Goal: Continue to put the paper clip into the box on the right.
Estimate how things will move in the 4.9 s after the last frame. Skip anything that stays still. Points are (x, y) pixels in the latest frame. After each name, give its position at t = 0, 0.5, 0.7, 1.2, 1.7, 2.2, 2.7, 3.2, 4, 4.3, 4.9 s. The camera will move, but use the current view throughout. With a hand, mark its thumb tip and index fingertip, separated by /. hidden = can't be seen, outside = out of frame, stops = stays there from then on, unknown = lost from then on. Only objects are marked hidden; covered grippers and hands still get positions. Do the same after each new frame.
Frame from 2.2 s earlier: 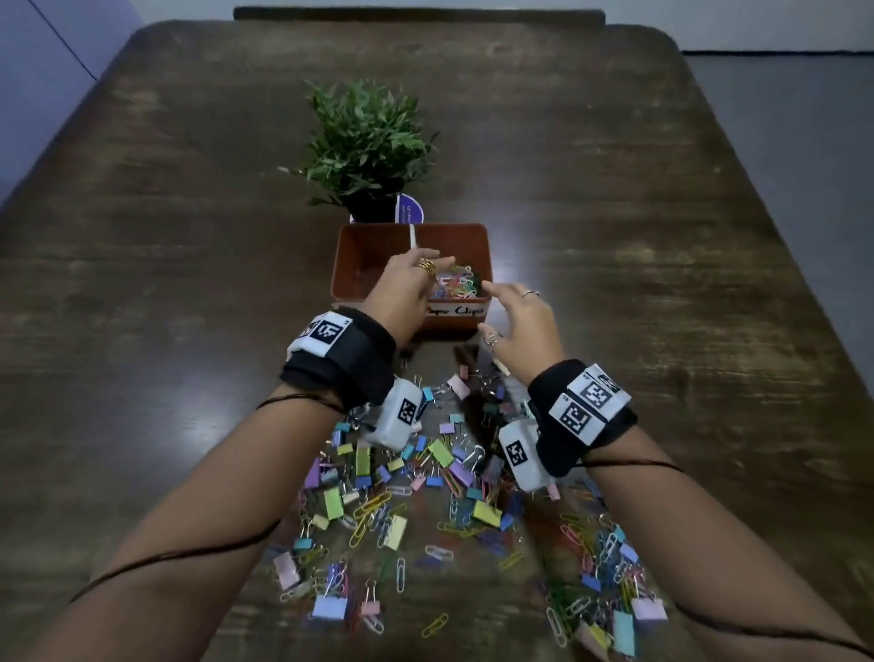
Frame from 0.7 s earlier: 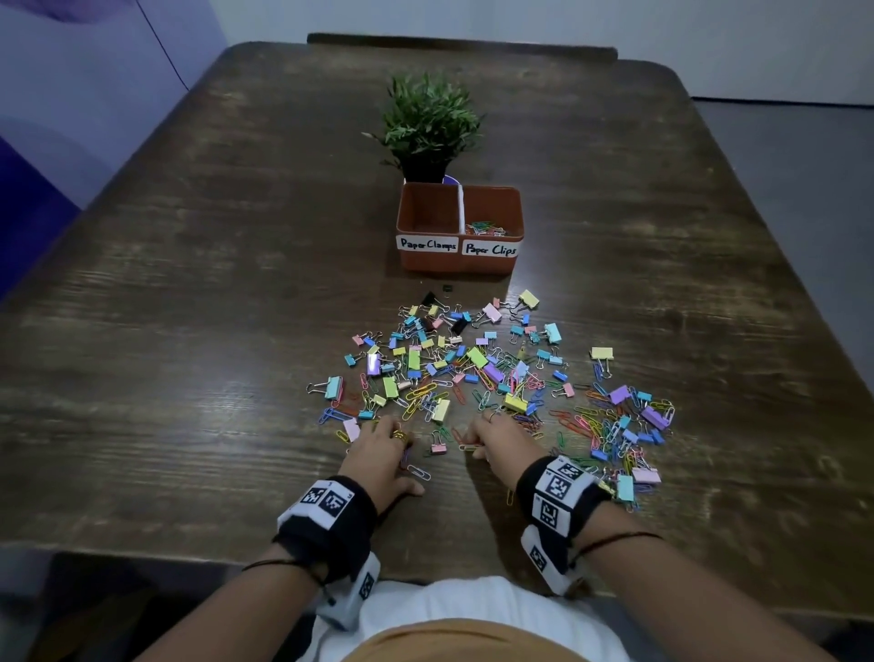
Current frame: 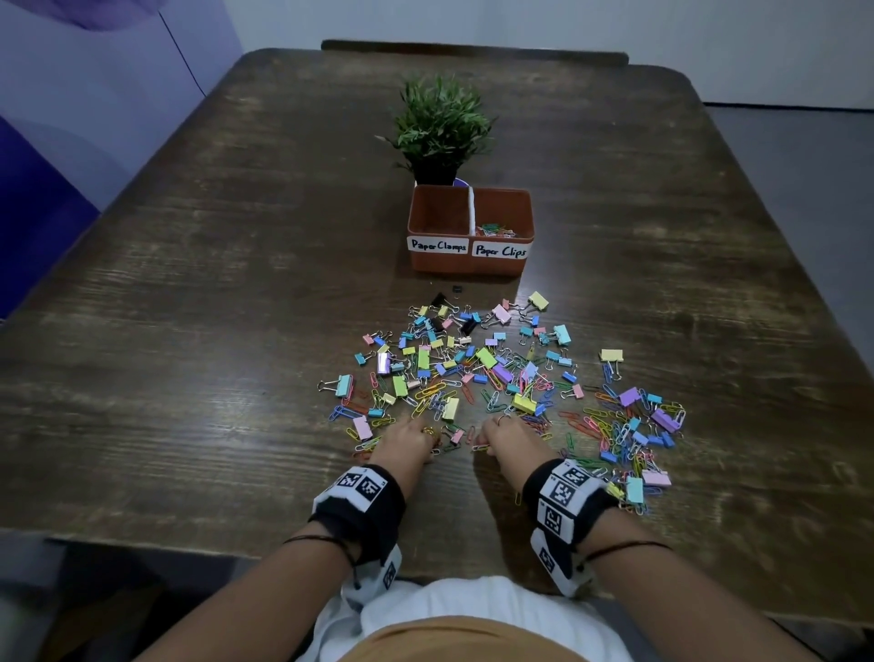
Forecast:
small bunch of paper clips: hidden hidden hidden (455, 417) (502, 342) (515, 212) hidden hidden hidden hidden hidden
bunch of mostly yellow paper clips: hidden hidden hidden hidden hidden hidden hidden (383, 449) (398, 445) (413, 448) (472, 462)
left hand: (432, 455)/(435, 435) (434, 439)/(433, 432) (414, 487)/(413, 469) (402, 426)/(410, 418) (432, 306)/(435, 310) (490, 212)/(484, 215) (488, 240)/(496, 209) (381, 471)/(381, 434) (386, 454)/(386, 426) (399, 454)/(402, 446) (473, 458)/(470, 449)
right hand: (494, 443)/(481, 428) (473, 447)/(461, 439) (464, 445)/(453, 432) (473, 437)/(454, 413) (501, 346)/(493, 347) (519, 213)/(519, 212) (517, 234)/(514, 222) (438, 406)/(420, 405) (433, 460)/(432, 449) (485, 443)/(487, 446) (546, 469)/(519, 432)

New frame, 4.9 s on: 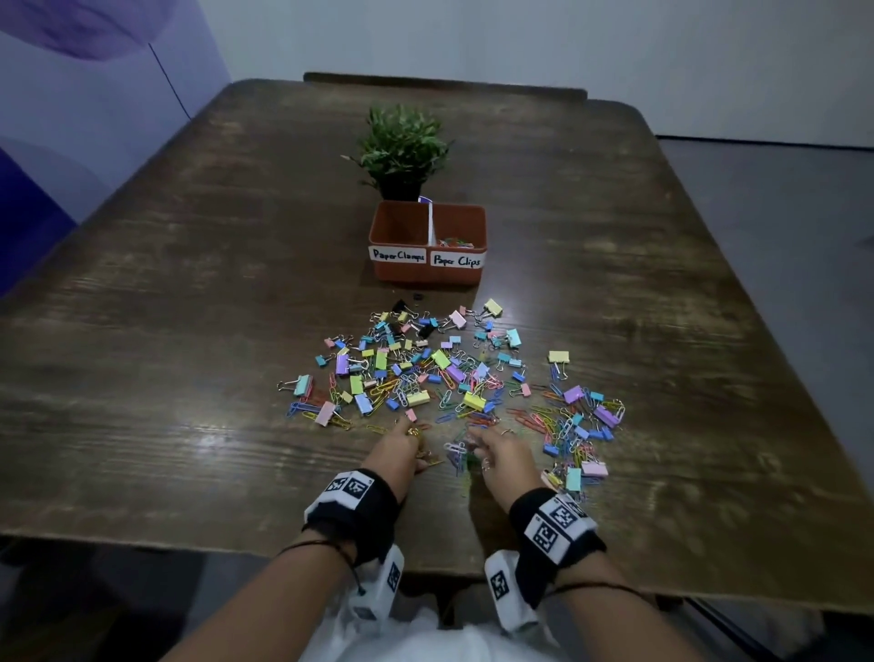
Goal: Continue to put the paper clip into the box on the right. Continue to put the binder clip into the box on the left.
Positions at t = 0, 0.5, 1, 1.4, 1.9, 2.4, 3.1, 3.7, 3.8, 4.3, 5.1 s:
pinch of paper clips: hidden (460, 452) (472, 362) (464, 233) hidden hidden hidden hidden hidden hidden hidden
bunch of colored paper clips: hidden hidden hidden hidden hidden (447, 444) (464, 451) (454, 452) (454, 452) (452, 449) (460, 440)
left hand: (422, 452)/(421, 445) (413, 432)/(412, 427) (413, 349)/(421, 352) (437, 250)/(438, 248) (456, 234)/(460, 209) (433, 427)/(431, 421) (443, 448)/(454, 447) (407, 488)/(393, 431) (421, 480)/(412, 426) (425, 483)/(429, 432) (447, 458)/(450, 432)
right hand: (491, 460)/(466, 427) (463, 449)/(452, 431) (479, 361)/(468, 355) (472, 235)/(464, 234) (475, 236)/(479, 212) (464, 421)/(454, 412) (516, 469)/(504, 454) (510, 494)/(502, 448) (498, 494)/(494, 445) (494, 447)/(491, 409) (473, 451)/(470, 431)

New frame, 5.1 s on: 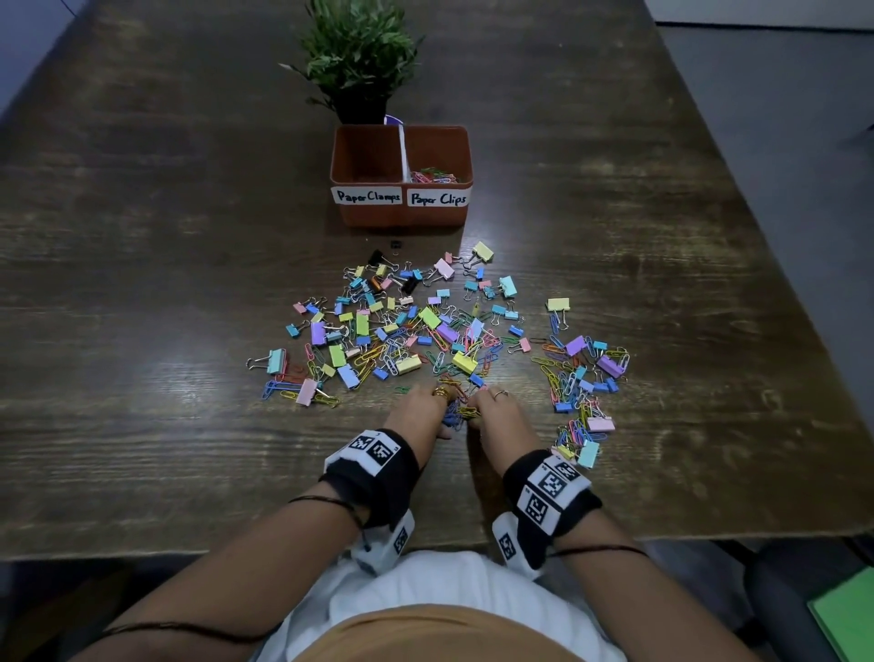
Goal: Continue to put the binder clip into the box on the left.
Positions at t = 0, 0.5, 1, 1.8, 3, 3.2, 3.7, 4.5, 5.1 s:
bright yellow binder clip: (464, 362) (464, 362) (464, 362) (464, 362) (464, 362) (464, 362) (464, 362) (484, 377) (499, 388)
pale yellow binder clip: (408, 363) (408, 363) (408, 363) (408, 363) (408, 363) (407, 362) (377, 359) stops
bunch of colored paper clips: (457, 405) (462, 396) (472, 246) hidden hidden hidden hidden hidden hidden
bunch of colored paper clips: hidden hidden hidden hidden (448, 417) (447, 419) (456, 413) (473, 418) (477, 423)
left hand: (446, 426)/(446, 396) (439, 404)/(434, 399) (425, 262)/(430, 258) (418, 196)/(424, 174) (416, 414)/(391, 366) (438, 408)/(417, 357) (442, 397)/(426, 350) (455, 409)/(460, 380) (497, 394)/(487, 376)
right hand: (473, 417)/(468, 395) (490, 408)/(477, 395) (483, 249)/(474, 250) (451, 197)/(451, 177) (482, 429)/(480, 388) (460, 408)/(460, 367) (500, 409)/(513, 366) (483, 391)/(497, 368) (543, 386)/(537, 382)

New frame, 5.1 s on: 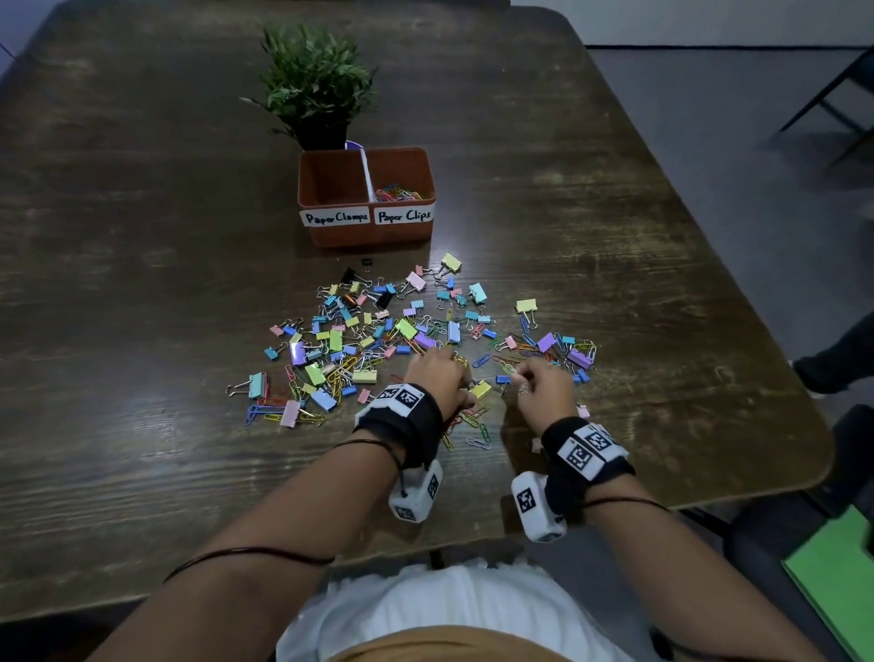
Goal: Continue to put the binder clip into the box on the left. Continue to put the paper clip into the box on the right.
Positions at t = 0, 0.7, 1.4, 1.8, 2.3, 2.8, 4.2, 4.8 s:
bright yellow binder clip: (479, 389) (496, 337) stops
bunch of colored paper clips: (467, 424) (467, 424) (445, 416) (437, 417) (440, 406) (438, 352) hidden hidden
left hand: (478, 394)/(467, 379) (440, 452)/(423, 385) (437, 423)/(422, 384) (456, 447)/(429, 387) (429, 412)/(420, 396) (418, 369)/(422, 364) (331, 327)/(333, 316) (361, 408)/(348, 362)
right hand: (520, 382)/(514, 380) (498, 409)/(489, 380) (474, 411)/(446, 374) (473, 399)/(430, 370) (462, 400)/(446, 383) (453, 362)/(447, 353) (394, 313)/(373, 314) (417, 372)/(393, 350)

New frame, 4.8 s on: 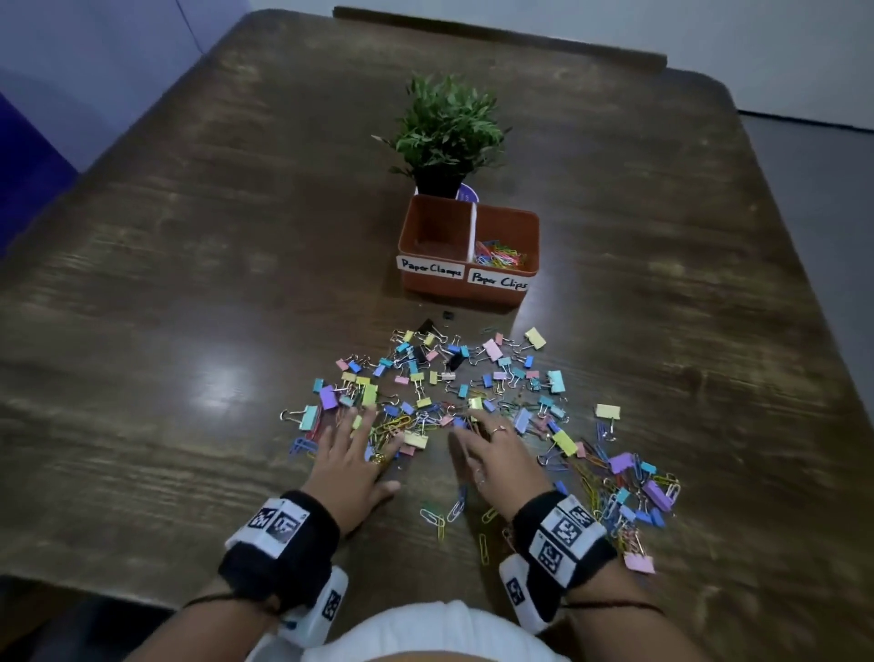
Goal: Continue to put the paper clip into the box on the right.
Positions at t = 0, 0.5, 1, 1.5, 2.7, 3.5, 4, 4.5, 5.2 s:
bunch of colored paper clips: hidden (470, 521) (501, 525) (508, 522) hidden hidden hidden (498, 511) (448, 513)
left hand: (402, 478)/(402, 425) (464, 569)/(464, 496) (498, 556)/(487, 486) (512, 514)/(512, 495) (602, 515)/(591, 478) (572, 503)/(576, 477) (559, 507)/(563, 492) (450, 494)/(450, 486) (437, 532)/(417, 498)
right hand: (469, 457)/(450, 424) (498, 522)/(469, 481) (528, 535)/(514, 502) (666, 562)/(647, 536) (632, 541)/(622, 503) (600, 528)/(608, 521) (597, 525)/(590, 510) (545, 505)/(516, 481) (471, 531)/(454, 486)

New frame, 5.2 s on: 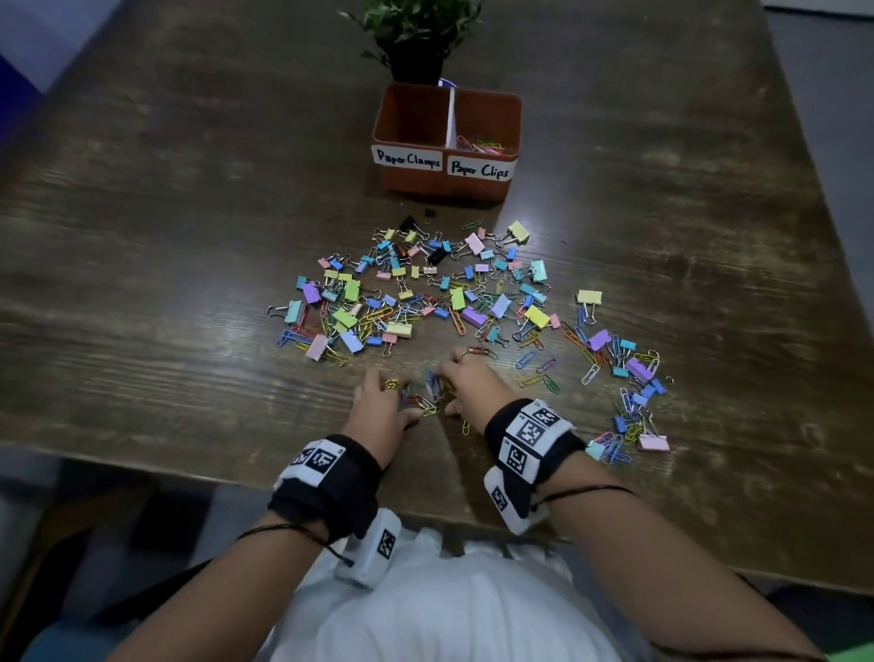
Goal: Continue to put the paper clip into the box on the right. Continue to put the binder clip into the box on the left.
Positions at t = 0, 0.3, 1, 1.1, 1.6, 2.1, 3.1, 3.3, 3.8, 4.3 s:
bunch of colored paper clips: (430, 392) (437, 390) (453, 365) (460, 357) (506, 139) (494, 133) hidden hidden hidden hidden
left hand: (421, 407)/(402, 383) (450, 419)/(426, 367) (419, 366)/(419, 354) (418, 357)/(420, 352) (432, 239)/(442, 242) (490, 134)/(488, 106) (391, 325)/(383, 309) (391, 326)/(384, 300) (379, 326)/(369, 308) (380, 360)/(386, 350)
right hand: (453, 405)/(436, 368) (444, 405)/(445, 365) (470, 374)/(461, 372) (477, 359)/(467, 366) (512, 142)/(501, 143) (494, 154)/(495, 127) (454, 305)/(450, 303) (421, 309)/(419, 300) (429, 325)/(436, 326) (485, 387)/(480, 373)

